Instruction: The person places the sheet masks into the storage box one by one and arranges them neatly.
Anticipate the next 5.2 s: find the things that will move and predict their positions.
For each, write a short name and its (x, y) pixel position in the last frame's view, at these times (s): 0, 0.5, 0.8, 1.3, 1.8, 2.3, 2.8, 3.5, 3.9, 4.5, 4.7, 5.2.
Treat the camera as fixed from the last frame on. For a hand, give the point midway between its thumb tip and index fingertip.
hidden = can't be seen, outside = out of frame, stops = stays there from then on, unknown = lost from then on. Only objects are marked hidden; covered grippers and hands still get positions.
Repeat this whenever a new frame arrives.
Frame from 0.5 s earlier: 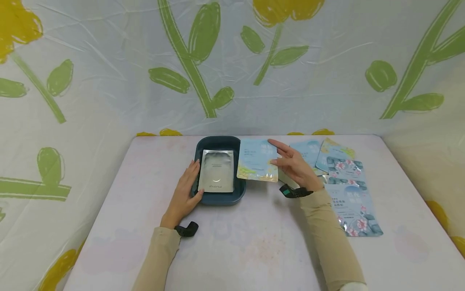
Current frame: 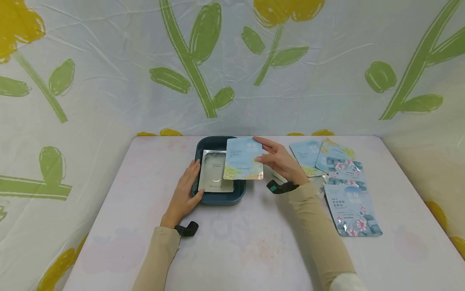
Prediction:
light blue and yellow sheet mask packet: (243, 158) (230, 161) (222, 164) (217, 167) stops
right hand: (264, 149) (246, 149) (237, 151) (232, 155) (232, 152) (233, 150) (245, 143) (291, 136) (327, 142) (363, 178) (364, 189) (362, 197)

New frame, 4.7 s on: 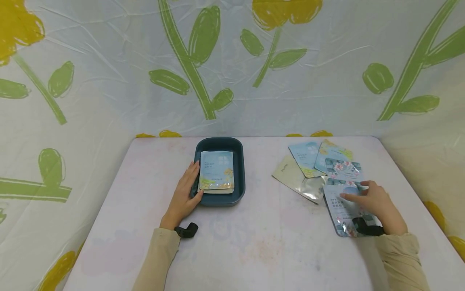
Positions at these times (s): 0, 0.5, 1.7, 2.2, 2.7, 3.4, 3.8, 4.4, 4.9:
blue sheet mask packet with pink flowers: (349, 210) (350, 210) (350, 210) (348, 206) (339, 198) (320, 187) (308, 181) (294, 171) (274, 164)
right hand: (362, 190) (361, 197) (360, 195) (358, 192) (347, 185) (329, 175) (319, 169) (303, 160) (288, 154)

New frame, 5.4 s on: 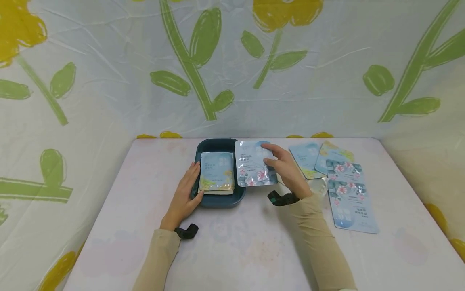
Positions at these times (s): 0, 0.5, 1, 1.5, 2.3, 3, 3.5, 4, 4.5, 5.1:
blue sheet mask packet with pink flowers: (256, 163) (238, 160) (225, 164) (217, 169) stops
right hand: (270, 152) (254, 151) (241, 154) (235, 159) (230, 164) (238, 161) (259, 158) (301, 152) (341, 158) (363, 183)

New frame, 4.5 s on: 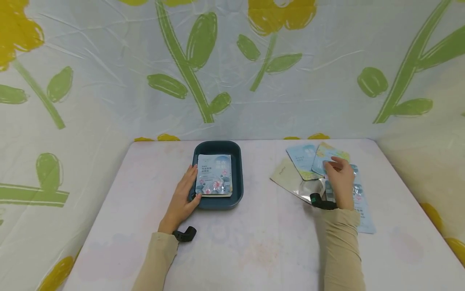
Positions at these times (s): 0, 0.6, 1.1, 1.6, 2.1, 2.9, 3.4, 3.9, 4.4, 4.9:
blue sheet mask packet with pink flowers: (358, 207) (358, 207) (346, 205) (344, 202) (340, 198) (311, 190) (298, 187) (286, 183) (273, 182) (272, 174)
right hand: (337, 159) (359, 183) (365, 187) (368, 184) (367, 178) (330, 171) (315, 173) (302, 170) (291, 171) (289, 163)

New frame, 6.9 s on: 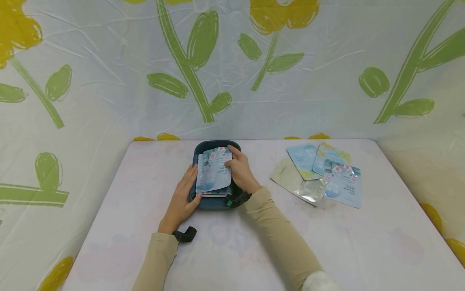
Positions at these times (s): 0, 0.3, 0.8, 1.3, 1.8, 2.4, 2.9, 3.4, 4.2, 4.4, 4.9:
right hand: (234, 155) (232, 159) (231, 158) (231, 158) (234, 156) (245, 148) (277, 142) (315, 145) (363, 167) (360, 173) (358, 181)

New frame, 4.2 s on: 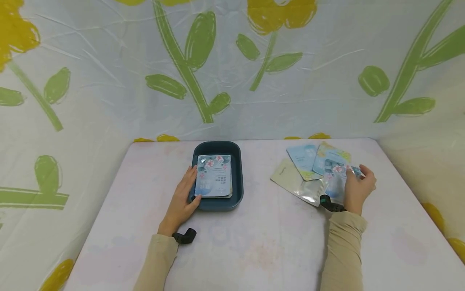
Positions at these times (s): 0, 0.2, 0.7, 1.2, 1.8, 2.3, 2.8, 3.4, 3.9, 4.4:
blue sheet mask packet with pink flowers: (341, 183) (341, 183) (342, 184) (343, 185) (351, 182) (369, 179) (348, 168) (317, 158) (292, 151) (265, 147)
right hand: (364, 167) (361, 172) (358, 181) (367, 181) (379, 181) (398, 181) (370, 168) (338, 159) (313, 152) (288, 147)

